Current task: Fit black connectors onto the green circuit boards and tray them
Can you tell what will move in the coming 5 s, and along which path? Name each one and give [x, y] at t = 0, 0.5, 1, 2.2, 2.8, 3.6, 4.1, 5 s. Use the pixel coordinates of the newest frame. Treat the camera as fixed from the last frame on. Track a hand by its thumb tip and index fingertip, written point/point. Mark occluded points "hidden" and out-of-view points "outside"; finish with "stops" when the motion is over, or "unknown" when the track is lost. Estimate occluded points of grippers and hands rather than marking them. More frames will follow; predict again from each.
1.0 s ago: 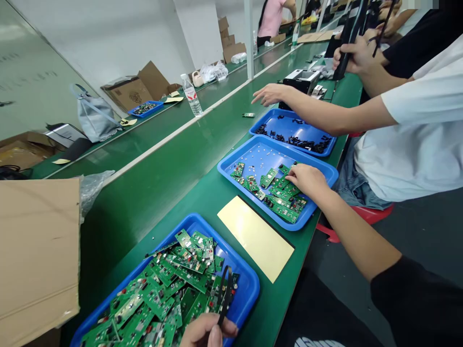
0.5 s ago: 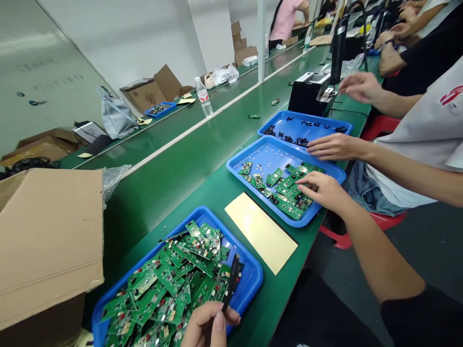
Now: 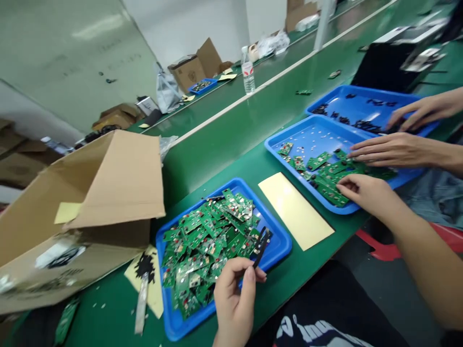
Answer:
black foam adhesive strip: [261, 248] [267, 275] [319, 276] hidden hidden hidden hidden hidden
green circuit board: hidden [255, 256] [257, 251] [270, 269] [266, 262] [273, 286] stops
left hand: [249, 263]/[256, 267] [274, 311]/[278, 314] [272, 276]/[270, 264] [273, 272]/[269, 253] [280, 265]/[261, 243] [268, 265]/[262, 250] [265, 261]/[260, 250] [262, 261]/[262, 255]
right hand: [327, 184]/[336, 188] [309, 290]/[294, 266] [321, 263]/[314, 275] [277, 268]/[264, 252] [266, 253]/[259, 238] [273, 255]/[261, 266] [273, 258]/[263, 265] [273, 251]/[261, 247]

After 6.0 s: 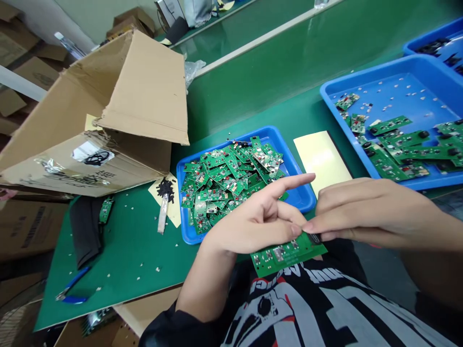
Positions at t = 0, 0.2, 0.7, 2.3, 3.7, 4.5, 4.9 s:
black foam adhesive strip: hidden hidden hidden [323, 194] hidden hidden [326, 231]
green circuit board: [288, 254] [285, 240] [267, 194] [270, 185] [294, 200] [303, 175] [298, 185]
left hand: [317, 235]/[319, 179] [269, 184]/[318, 189] [290, 195]/[292, 187] [301, 187]/[286, 190] [311, 207]/[288, 190] [322, 211]/[302, 170] [336, 226]/[297, 188]
right hand: [316, 233]/[304, 236] [315, 226]/[307, 229] [305, 203]/[294, 207] [309, 237]/[285, 220] [315, 215]/[311, 234] [305, 193]/[300, 209] [317, 209]/[302, 221]

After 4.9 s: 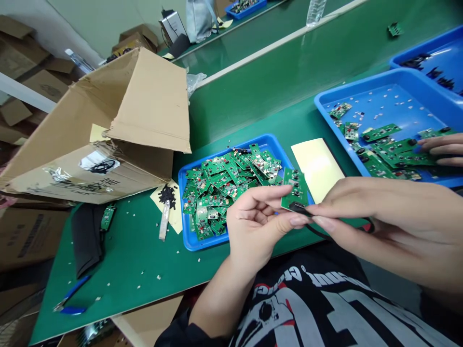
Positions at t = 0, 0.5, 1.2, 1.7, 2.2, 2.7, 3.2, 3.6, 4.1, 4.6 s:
black foam adhesive strip: [322, 233] [327, 226] hidden hidden [317, 214] [324, 233] [314, 244] [326, 224] [323, 219] [317, 243]
green circuit board: [294, 191] [283, 190] [290, 196] [299, 188] [291, 204] [282, 218] [281, 217] [284, 221] [281, 247] [267, 227]
left hand: [330, 228]/[294, 194] [321, 228]/[298, 217] [299, 216]/[300, 208] [306, 212]/[302, 176] [287, 194]/[289, 181] [279, 191]/[279, 187] [275, 189]/[274, 194] [279, 193]/[278, 193] [309, 221]/[279, 190] [274, 180]/[274, 188]
right hand: [313, 213]/[300, 224] [313, 198]/[313, 222] [310, 197]/[298, 215] [305, 195]/[288, 197] [305, 188]/[285, 165] [307, 189]/[291, 190] [301, 198]/[293, 214] [309, 188]/[301, 198] [311, 200]/[283, 210] [305, 210]/[292, 223]

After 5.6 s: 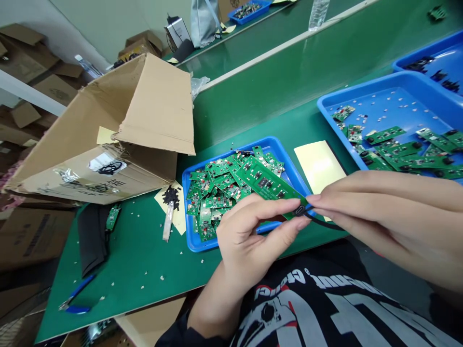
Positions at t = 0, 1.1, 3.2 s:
black foam adhesive strip: [326, 224] hidden [361, 222]
green circuit board: [269, 185] [302, 175] [322, 193]
left hand: [315, 224]/[311, 204] [319, 230]/[302, 191] [305, 230]/[302, 196]
right hand: [328, 207]/[312, 208] [314, 204]/[299, 213] [359, 173]/[367, 158]

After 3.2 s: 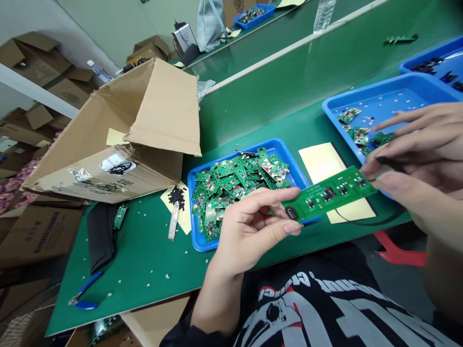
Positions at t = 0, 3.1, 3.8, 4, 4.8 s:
black foam adhesive strip: [369, 223] [376, 217] [327, 173] [328, 185] [336, 201]
green circuit board: hidden hidden [295, 189] [299, 205] [302, 209]
left hand: [313, 229]/[310, 196] [250, 165]/[251, 150] [303, 201]/[277, 190] [312, 209]/[293, 189] [314, 190]/[293, 186]
right hand: [366, 174]/[374, 160] [362, 182]/[367, 183] [309, 176]/[312, 168] [305, 188]/[302, 180] [328, 183]/[318, 181]

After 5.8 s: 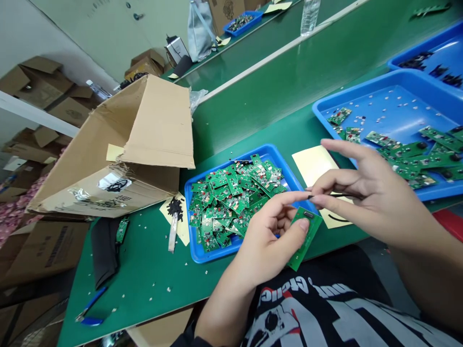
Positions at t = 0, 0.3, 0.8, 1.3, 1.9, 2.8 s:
black foam adhesive strip: [336, 218] [339, 202] [316, 206] [314, 206] [306, 202] [302, 205]
green circuit board: [304, 238] [293, 223] [312, 235] [317, 239] [311, 232] [312, 238]
left hand: [319, 221]/[314, 197] [302, 210]/[290, 189] [311, 216]/[308, 198] [314, 215]/[312, 202] [303, 205]/[301, 193] [304, 207]/[307, 204]
right hand: [312, 193]/[311, 152] [329, 190]/[327, 201] [318, 207]/[308, 218] [318, 203]/[305, 215] [322, 207]/[304, 219] [315, 203]/[303, 213]

